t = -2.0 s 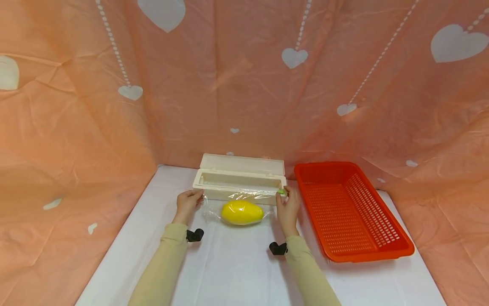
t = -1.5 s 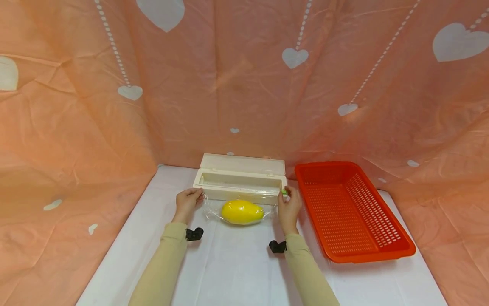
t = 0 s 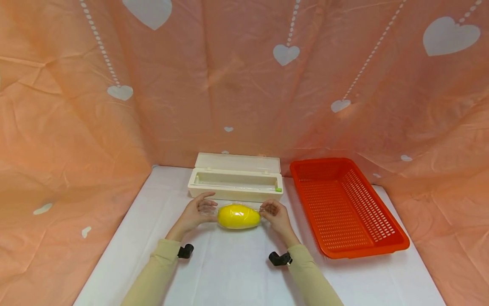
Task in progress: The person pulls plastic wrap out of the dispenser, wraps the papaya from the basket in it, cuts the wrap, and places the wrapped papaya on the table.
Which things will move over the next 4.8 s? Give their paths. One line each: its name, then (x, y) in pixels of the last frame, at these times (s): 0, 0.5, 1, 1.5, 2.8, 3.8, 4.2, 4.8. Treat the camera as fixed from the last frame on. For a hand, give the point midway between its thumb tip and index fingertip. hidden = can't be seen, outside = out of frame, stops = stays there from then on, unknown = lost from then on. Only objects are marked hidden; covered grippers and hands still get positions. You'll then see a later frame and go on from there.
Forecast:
left hand: (214, 206) (212, 206) (208, 208) (205, 206) (217, 230) (219, 226) (216, 224) (217, 208)
right hand: (258, 210) (260, 204) (263, 200) (266, 197) (265, 218) (251, 210) (242, 216) (244, 216)

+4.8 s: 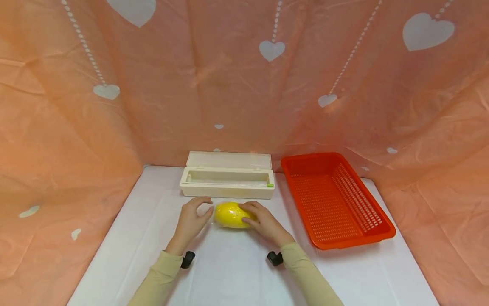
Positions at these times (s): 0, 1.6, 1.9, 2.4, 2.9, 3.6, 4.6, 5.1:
yellow papaya: (232, 215) (246, 224) (247, 223) (244, 224) (244, 224) (243, 222) stops
sheet of clear plastic wrap: (231, 215) (245, 222) (246, 221) (244, 225) (244, 226) (243, 224) (243, 221) (243, 220)
right hand: (236, 213) (251, 225) (252, 226) (248, 230) (247, 230) (249, 236) (239, 249) (242, 249)

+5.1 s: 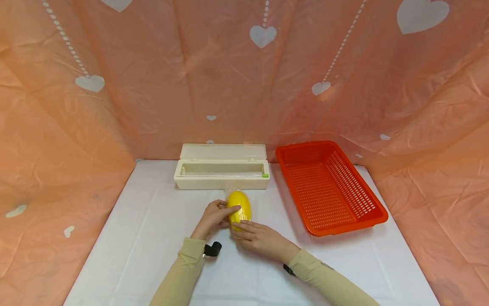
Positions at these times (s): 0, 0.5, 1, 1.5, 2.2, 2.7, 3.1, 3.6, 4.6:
right hand: (238, 240) (241, 241) (236, 234) (234, 222) (234, 211) (234, 208) (232, 209) (236, 207) (239, 211)

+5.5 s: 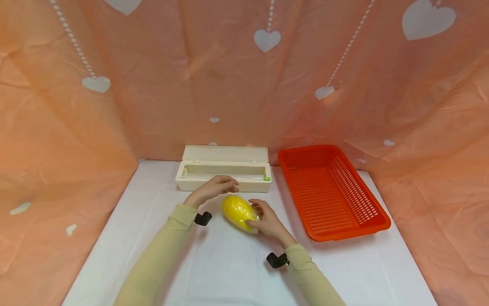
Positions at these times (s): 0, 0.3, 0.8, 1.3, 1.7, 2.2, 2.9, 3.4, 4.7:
left hand: (232, 184) (229, 189) (228, 203) (233, 209) (234, 211) (233, 211) (233, 211) (231, 209) (231, 206)
right hand: (244, 211) (248, 209) (252, 203) (248, 202) (249, 197) (246, 199) (246, 203) (245, 219) (238, 237)

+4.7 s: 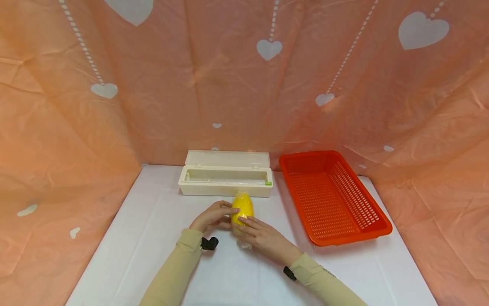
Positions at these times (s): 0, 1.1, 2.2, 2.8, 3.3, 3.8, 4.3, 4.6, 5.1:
right hand: (240, 241) (238, 233) (235, 214) (234, 214) (235, 213) (236, 212) (240, 210) stops

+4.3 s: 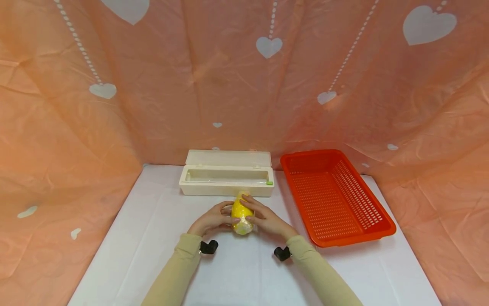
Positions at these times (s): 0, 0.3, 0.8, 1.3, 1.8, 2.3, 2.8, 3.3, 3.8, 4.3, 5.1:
right hand: (241, 210) (239, 212) (243, 212) (251, 209) (250, 215) (255, 209) (256, 210) (256, 208) (254, 206) (255, 204) (259, 205)

